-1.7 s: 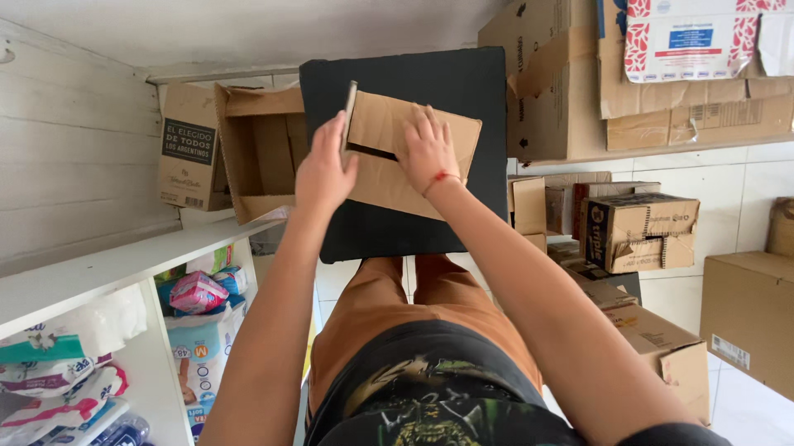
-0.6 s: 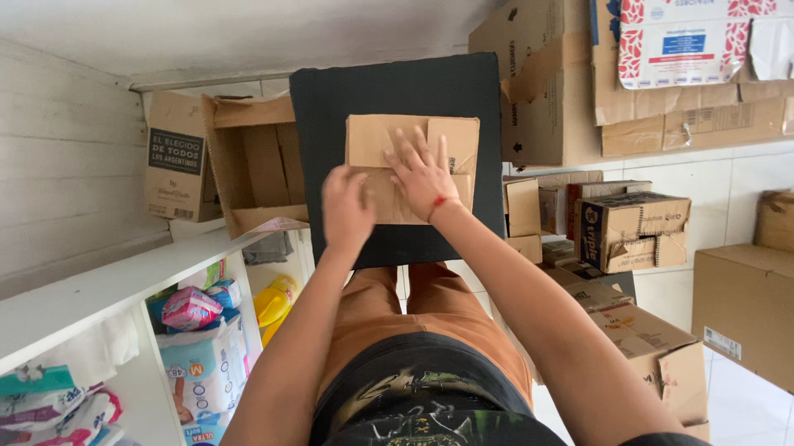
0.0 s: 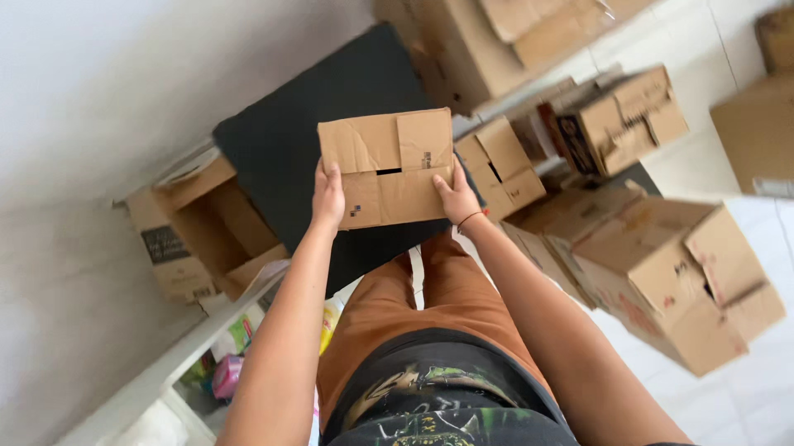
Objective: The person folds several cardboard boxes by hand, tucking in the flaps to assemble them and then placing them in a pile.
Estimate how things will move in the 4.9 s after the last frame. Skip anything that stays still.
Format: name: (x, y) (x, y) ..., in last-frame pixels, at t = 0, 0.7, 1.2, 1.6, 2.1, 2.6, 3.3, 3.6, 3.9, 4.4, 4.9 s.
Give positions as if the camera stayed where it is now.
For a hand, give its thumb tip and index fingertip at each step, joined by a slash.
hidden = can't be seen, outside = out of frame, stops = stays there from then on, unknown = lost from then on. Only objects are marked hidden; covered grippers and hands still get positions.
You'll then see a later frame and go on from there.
small plain brown cardboard box: (388, 170) (544, 190) (511, 183) (518, 178) (518, 185) stops
white cardboard box with red pattern: outside outside outside outside outside outside outside (349, 127) (311, 168) (315, 178) (286, 205)
left hand: (331, 156)/(320, 157) (576, 153)/(559, 133) (531, 162)/(524, 139) (527, 186)/(519, 164) (537, 117)/(549, 85) (375, 120)/(362, 103) (444, 122)/(438, 58) (339, 238)/(329, 192) (313, 255)/(306, 226) (311, 266)/(301, 212) (216, 220)/(210, 205)
right hand: (431, 178)/(451, 155) (590, 228)/(600, 230) (531, 207)/(551, 213) (519, 195)/(543, 189) (569, 110)/(598, 79) outside (507, 92)/(548, 3) (357, 229)/(347, 147) (353, 160)/(319, 134) (347, 154)/(352, 128) (386, 189)/(409, 175)

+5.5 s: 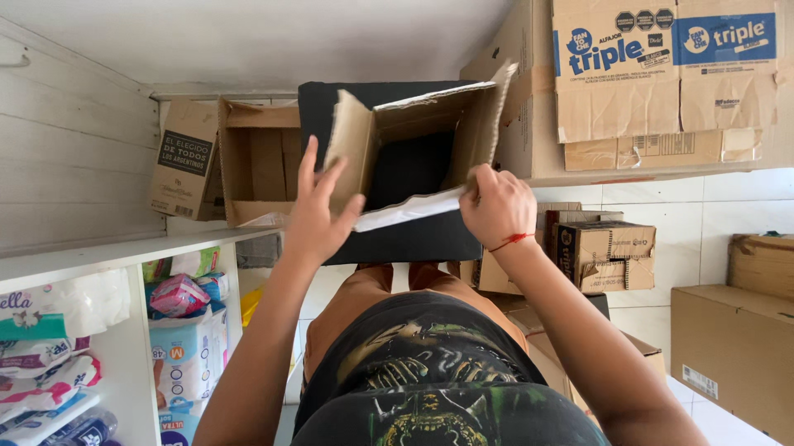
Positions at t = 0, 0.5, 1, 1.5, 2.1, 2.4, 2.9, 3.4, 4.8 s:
white cardboard box with red pattern: (416, 155) (409, 160) (408, 164) (420, 170) (410, 193) (416, 166) (411, 135) (400, 156) (384, 156)
left hand: (362, 196)/(349, 157) (365, 196)/(347, 145) (363, 195)/(341, 136) (387, 201)/(383, 153) (374, 203)/(378, 159) (355, 196)/(360, 142) (377, 191)/(386, 150) (396, 186)/(399, 175) (347, 196)/(301, 195)
right hand: (474, 195)/(476, 191) (448, 119)/(459, 61) (412, 157)/(410, 141) (405, 190)/(411, 167) (411, 203)/(425, 116) (442, 148)/(416, 93) (462, 63)/(460, 57) (449, 159)/(418, 142) (432, 158)/(449, 95)

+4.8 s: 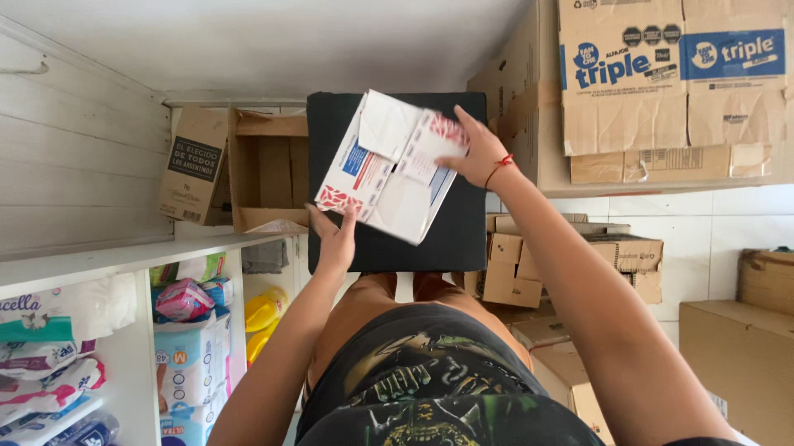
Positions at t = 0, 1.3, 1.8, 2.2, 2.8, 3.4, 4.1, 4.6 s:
white cardboard box with red pattern: (392, 167) (405, 158) (402, 180) (411, 189) (401, 186) (404, 191) (411, 203) (412, 200)
left hand: (354, 205)/(309, 204) (400, 225)/(392, 207) (377, 194)/(363, 201) (414, 189)/(365, 161) (357, 162)/(342, 146) (376, 176)/(365, 151) (374, 172)/(368, 153) (387, 169)/(370, 147)
right hand: (438, 169)/(457, 108) (432, 206)/(438, 167) (462, 209)/(461, 171) (423, 219)/(425, 205) (419, 164)/(406, 156) (437, 195)/(448, 164) (411, 209)/(403, 186) (412, 204)/(413, 195)

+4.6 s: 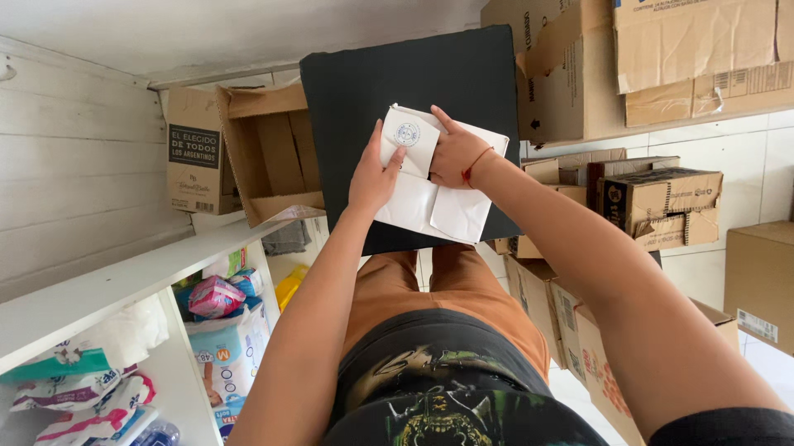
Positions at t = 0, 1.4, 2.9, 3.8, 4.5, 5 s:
white cardboard box with red pattern: (434, 176) (653, 267) (567, 236) stops
brown cardboard box with blue 'triple' logo: (710, 31) (710, 31) outside outside (456, 123) (485, 138)
left hand: (402, 146)/(379, 120) (667, 247)/(671, 208) (582, 176)/(582, 146) (623, 183)/(619, 105) (491, 186)/(446, 132) (439, 177)/(443, 141)
right hand: (433, 178)/(432, 166) (645, 302)/(638, 302) (682, 94)/(688, 82) (630, 99)/(650, 106) (465, 150)/(459, 133) (448, 154)/(457, 130)

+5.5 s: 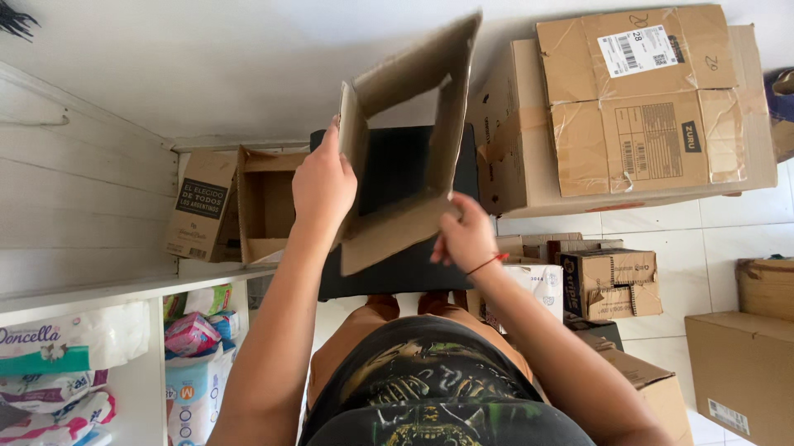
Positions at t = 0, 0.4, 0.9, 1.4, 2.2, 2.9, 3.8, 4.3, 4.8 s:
brown cardboard box with blue 'triple' logo: (403, 155) (400, 183) (419, 171) (435, 185) (414, 190) (414, 182) (407, 183) (414, 185) (409, 147)
left hand: (338, 160)/(335, 125) (337, 153)/(336, 117) (407, 123)/(423, 124) (358, 219)/(358, 187) (385, 243)/(391, 223) (402, 201)/(365, 157) (388, 181)/(361, 145) (387, 183)/(356, 155) (295, 142)/(322, 141)
right hand: (446, 219)/(450, 196) (408, 285)/(419, 263) (486, 183)/(519, 121) (498, 204)/(511, 185) (463, 217)/(467, 166) (421, 204)/(445, 170) (440, 198)/(424, 172) (460, 194)/(480, 182) (519, 174)/(498, 164)

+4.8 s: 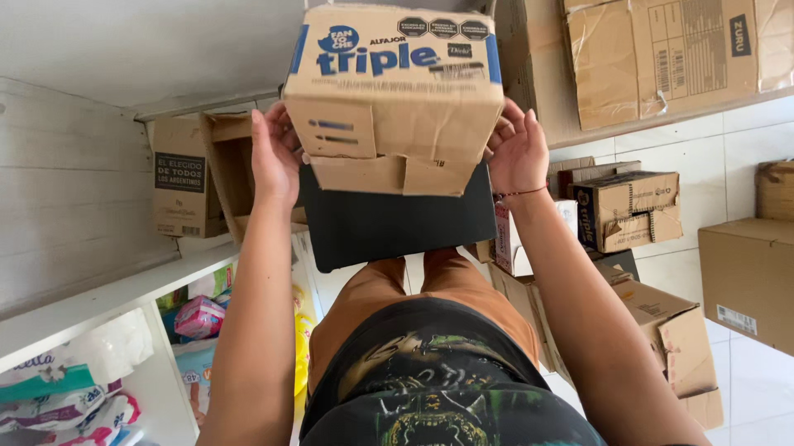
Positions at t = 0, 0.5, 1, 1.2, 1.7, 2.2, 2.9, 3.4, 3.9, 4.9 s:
brown cardboard box with blue 'triple' logo: (395, 99) (392, 115) (392, 128) (392, 130) (391, 130) (400, 142) (403, 144) (407, 144) (405, 145) (395, 148)
left hand: (253, 113)/(287, 105) (313, 174)/(309, 147) (320, 176)/(306, 136) (368, 182)/(353, 140) (375, 191)/(351, 174) (391, 174)/(359, 127) (379, 120)/(349, 75) (373, 142)/(352, 78) (364, 132)/(355, 88) (366, 116)/(359, 105)
right hand: (532, 115)/(504, 105) (481, 161)/(474, 127) (466, 154)/(476, 106) (460, 123)/(466, 72) (430, 92)/(415, 50) (456, 109)/(424, 98) (453, 111)/(433, 85) (472, 207)/(441, 180) (468, 189)/(447, 200) (422, 144)/(424, 138)

